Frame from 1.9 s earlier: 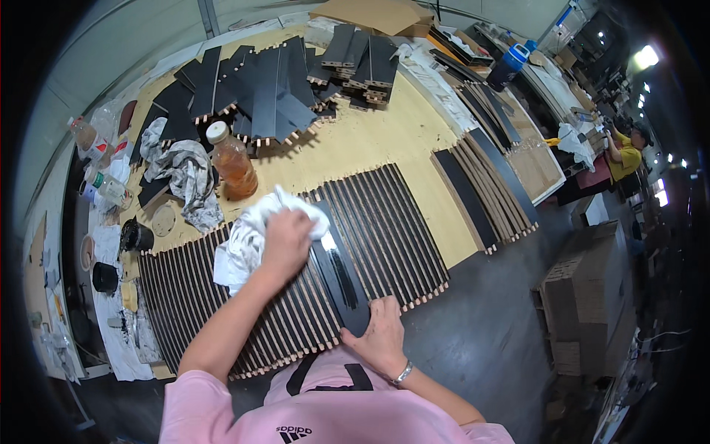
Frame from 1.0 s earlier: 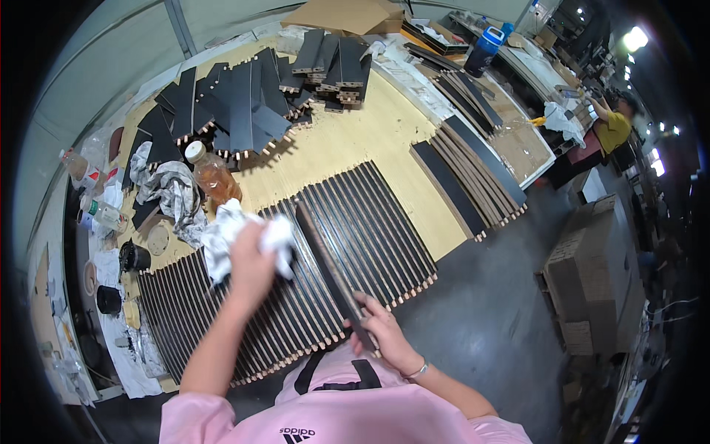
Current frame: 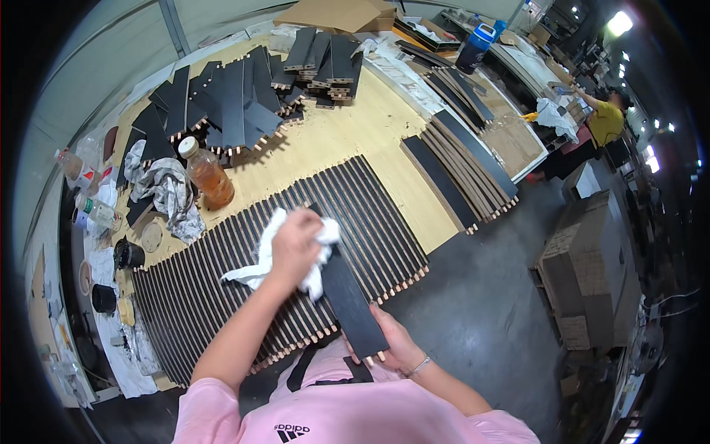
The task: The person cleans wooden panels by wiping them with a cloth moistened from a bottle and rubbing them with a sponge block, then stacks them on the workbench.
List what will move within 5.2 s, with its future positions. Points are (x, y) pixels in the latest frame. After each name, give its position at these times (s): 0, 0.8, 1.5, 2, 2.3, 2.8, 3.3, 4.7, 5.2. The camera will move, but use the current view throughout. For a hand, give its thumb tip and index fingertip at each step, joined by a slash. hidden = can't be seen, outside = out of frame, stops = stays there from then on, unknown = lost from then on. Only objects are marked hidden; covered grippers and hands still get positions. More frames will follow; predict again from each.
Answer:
white wiping cloth: (283, 253) (273, 249) (356, 288) (249, 222) (253, 238) stops
black wooden panel with dowels: (345, 289) (347, 297) (336, 254) (324, 313) (283, 258) (218, 265) (245, 263) (311, 272) (317, 240)
yellow sponge block: (125, 312) (125, 312) (125, 312) (125, 312) (125, 312) (122, 309) (224, 287) (234, 264) (317, 337)
left hand: (314, 239)/(319, 229) (319, 253)/(319, 234) (338, 317)/(344, 310) (262, 286)/(254, 259) (235, 317)/(237, 304) (127, 320)/(113, 312) (224, 309)/(195, 275) (236, 283)/(216, 253) (305, 354)/(301, 330)
right hand: (372, 306)/(346, 324) (375, 317)/(357, 327) (381, 284)/(343, 303) (397, 313)/(377, 320) (346, 303)/(311, 272) (231, 302)/(229, 298) (254, 292)/(247, 278) (318, 299)/(309, 287) (320, 248)/(312, 242)

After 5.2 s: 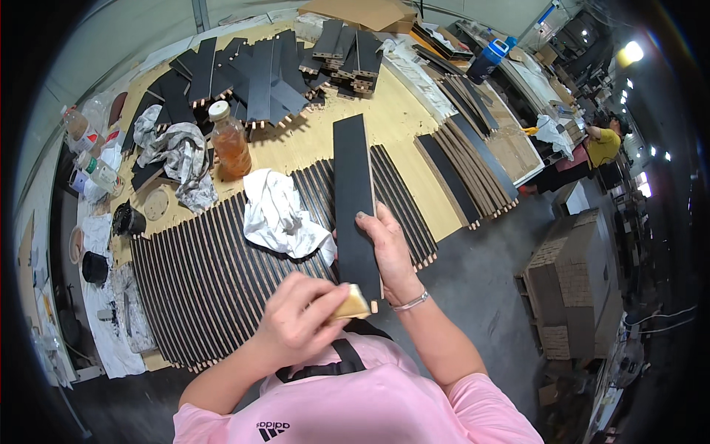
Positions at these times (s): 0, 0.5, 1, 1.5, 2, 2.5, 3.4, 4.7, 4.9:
white wiping cloth: (282, 218) (282, 218) (282, 218) (282, 218) (282, 218) (282, 218) (282, 218) (350, 200) (329, 185)
black wooden panel with dowels: (356, 209) (363, 197) (363, 201) (371, 202) (383, 205) (363, 207) (341, 224) (386, 262) (390, 264)
yellow sponge block: (351, 303) (323, 287) (343, 285) (346, 287) (299, 280) (364, 300) (113, 275) (124, 277) (124, 277)
left hand: (338, 320)/(346, 290) (316, 303)/(318, 271) (336, 301)/(336, 267) (334, 302)/(341, 272) (299, 298)/(292, 262) (353, 315)/(359, 286) (122, 282)/(111, 277) (357, 220)/(349, 198) (321, 207)/(318, 183)
right hand: (359, 217)/(350, 211) (367, 201)/(361, 199) (370, 202)/(359, 200) (375, 206)/(367, 204) (388, 203)/(378, 205) (377, 211)/(340, 201) (360, 229)/(317, 220) (402, 261)/(371, 278) (407, 279)/(381, 290)

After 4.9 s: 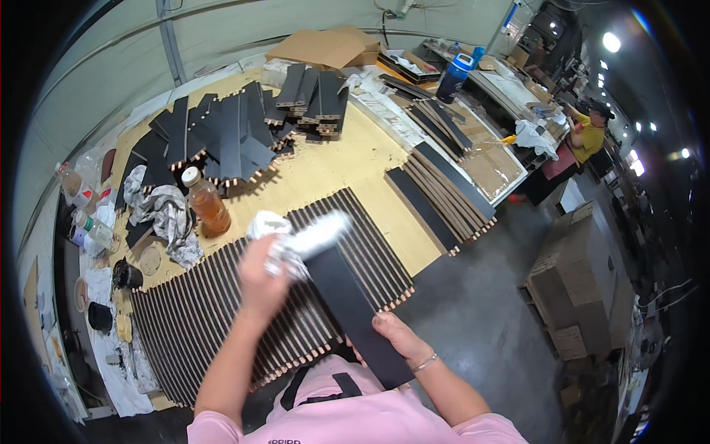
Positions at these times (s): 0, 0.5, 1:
white wiping cloth: (291, 240) (296, 279) (295, 280)
black wooden panel with dowels: (352, 307) (418, 202) (434, 160)
left hand: (282, 262)/(276, 241) (306, 300)/(303, 287) (306, 298)/(304, 287)
right hand: (369, 320)/(349, 331) (413, 220)/(423, 199) (414, 195)/(412, 167)

